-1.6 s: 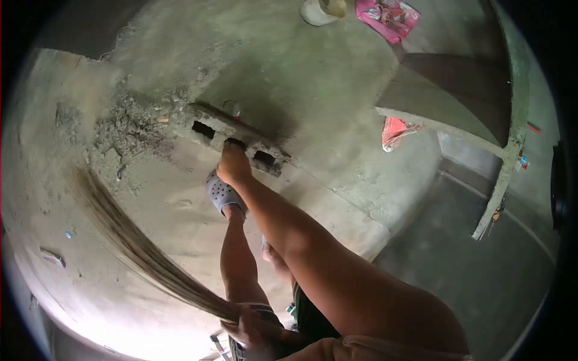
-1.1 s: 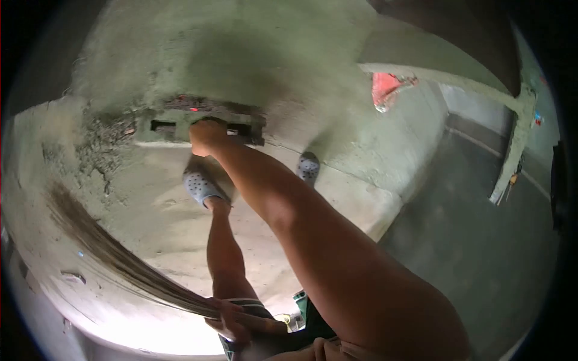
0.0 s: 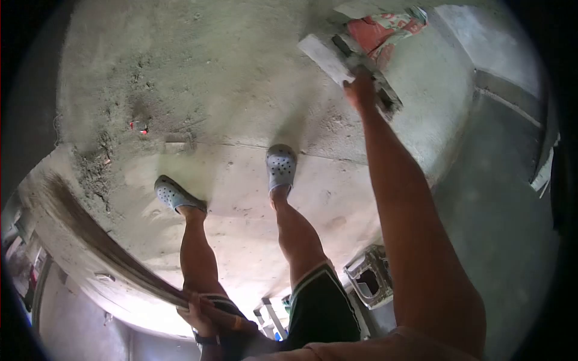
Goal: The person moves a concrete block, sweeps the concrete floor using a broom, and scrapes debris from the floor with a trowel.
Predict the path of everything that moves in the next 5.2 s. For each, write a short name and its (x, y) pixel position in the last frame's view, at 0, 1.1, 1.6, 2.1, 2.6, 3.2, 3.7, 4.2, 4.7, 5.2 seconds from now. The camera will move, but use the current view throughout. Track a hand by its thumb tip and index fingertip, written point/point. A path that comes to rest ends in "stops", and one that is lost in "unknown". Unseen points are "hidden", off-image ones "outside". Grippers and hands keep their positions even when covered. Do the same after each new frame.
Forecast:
stick broom: (110, 253) outside (386, 343) (373, 360) (413, 328) (434, 302) (433, 330) (434, 299) (382, 353) hidden
left hand: (192, 294)/(192, 296) outside (399, 339)/(398, 334) (392, 353)/(396, 346) (433, 319)/(431, 314) (449, 298)/(444, 297) (439, 325)/(432, 324) (452, 295)/(449, 292) (409, 343)/(406, 339) outside
right hand: (344, 82)/(356, 74) (429, 330)/(427, 319) (405, 349)/(404, 342) (487, 279)/(486, 275) (507, 221)/(504, 216) outside outside (536, 205)/(534, 203) (446, 284)/(446, 275) outside

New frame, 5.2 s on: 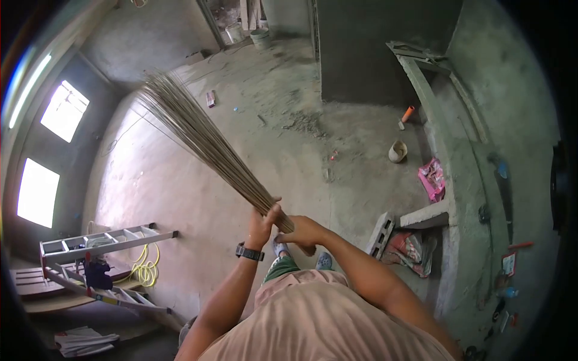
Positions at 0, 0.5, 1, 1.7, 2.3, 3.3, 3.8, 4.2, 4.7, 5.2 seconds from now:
stick broom: (215, 153) (361, 238) (352, 207) (375, 189) (331, 143) (352, 140) (324, 129) (320, 170) (329, 156) (292, 126)
left hand: (276, 208)/(272, 202) (219, 247)/(214, 252) (267, 144)/(267, 146) (294, 186)/(294, 182) (292, 181)/(293, 178) (294, 180)/(294, 177) (294, 183)/(295, 179) (295, 186)/(294, 183) (292, 180)/(294, 177) (286, 173)/(285, 170)
right hand: (281, 242)/(286, 231) (361, 273)/(365, 277) (341, 236)/(344, 242) (362, 198)/(372, 200) (323, 160)/(332, 156) (342, 151)/(351, 148) (323, 148)/(330, 143) (299, 176)/(303, 178) (312, 168)/(316, 169) (286, 141)/(289, 143)

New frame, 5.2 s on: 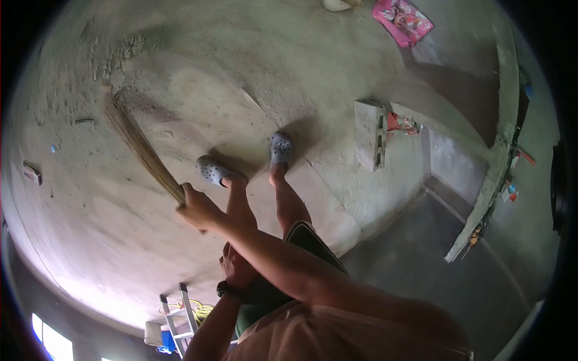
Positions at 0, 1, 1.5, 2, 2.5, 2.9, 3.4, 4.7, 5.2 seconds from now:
stick broom: (144, 152) (269, 138) (147, 101) (111, 70) (193, 34) (212, 176) (108, 46) (56, 86) (176, 146)
left hand: (263, 259)/(247, 243) (246, 263)/(236, 245) (233, 249)/(220, 232) (250, 206)/(234, 201) (251, 202)/(245, 200) (322, 184)/(311, 188) (275, 90)/(273, 124) (241, 95)/(214, 122) (238, 114)/(217, 139)
right hand: (185, 209)/(188, 192) (236, 174)/(235, 174) (170, 164)/(179, 137) (141, 91)/(146, 76) (282, 10)/(288, 9) (234, 129)/(223, 120) (116, 4)/outside (67, 54)/(73, 42) (170, 96)/(167, 93)

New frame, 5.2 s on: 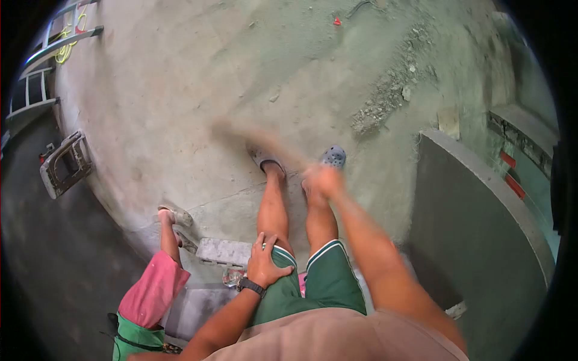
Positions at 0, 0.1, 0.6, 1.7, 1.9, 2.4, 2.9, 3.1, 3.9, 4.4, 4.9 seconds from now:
stick broom: (269, 146) (308, 110) (272, 102) (264, 100) (403, 21) (228, 5) outside outside outside outside (435, 81)
left hand: (290, 267)/(275, 237) (288, 268)/(273, 237) (278, 266)/(263, 231) (281, 204)/(259, 166) (293, 179)/(269, 141) (319, 122)/(297, 72) (258, 96)/(251, 69) (246, 76)/(243, 52) (227, 61)/(231, 40) (227, 64)/(231, 41) (266, 67)/(272, 33)
right hand: (317, 174)/(320, 166) (349, 150)/(353, 150) (295, 152)/(306, 145) (326, 114)/(337, 111) (427, 66)/(434, 75) (280, 24)/(283, 21) outside/(425, 1) outside outside outside (420, 125)/(412, 138)

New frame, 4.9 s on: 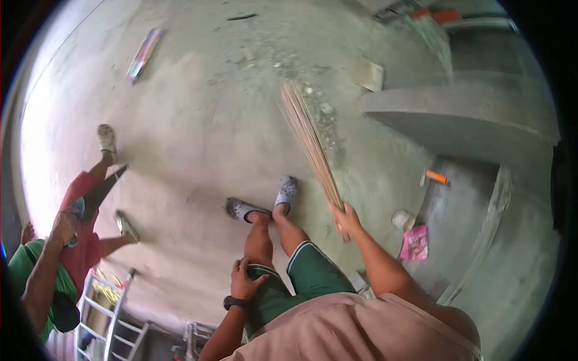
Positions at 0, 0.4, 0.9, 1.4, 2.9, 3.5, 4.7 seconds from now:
stick broom: (315, 155) (374, 243) (278, 127) (319, 107) (320, 133) (311, 139) (289, 150)
left hand: (267, 277)/(250, 258) (280, 274)/(270, 251) (257, 255)/(254, 236) (264, 254)/(264, 235) (279, 262)/(278, 246) (277, 261)/(274, 245) (229, 248)/(228, 228)
right hand: (331, 207)/(336, 211) (358, 247)/(357, 251) (262, 150)/(271, 143) (319, 161)/(327, 146) (323, 178)/(328, 165) (289, 169)/(294, 162) (267, 191)/(275, 186)

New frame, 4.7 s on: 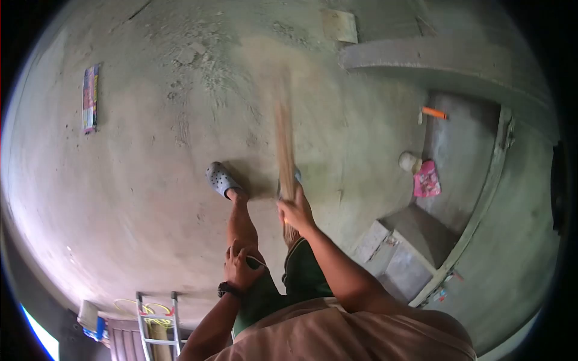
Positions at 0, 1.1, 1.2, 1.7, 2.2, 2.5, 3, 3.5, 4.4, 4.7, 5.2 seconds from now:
stick broom: (284, 149) (407, 143) (434, 149) (447, 190) (385, 285) (365, 299) (337, 335) (395, 320) (458, 278) (435, 269) hidden
left hand: (259, 267)/(251, 248) (215, 309)/(205, 301) (232, 317)/(224, 305) (114, 304)/(108, 285) (212, 310)/(207, 296) (252, 317)/(241, 298) (336, 321)/(335, 311) (394, 325)/(409, 317) (427, 290)/(427, 285) (431, 276)/(430, 271) unknown
right hand: (277, 202)/(283, 191) (429, 191)/(426, 178) (438, 187)/(435, 182) (437, 232)/(432, 226) (371, 304)/(367, 295) (358, 308)/(351, 305) (324, 346)/(320, 346) (379, 334)/(377, 331) (439, 352)/(440, 346) (438, 351)/(436, 349) (446, 341)/(448, 338)

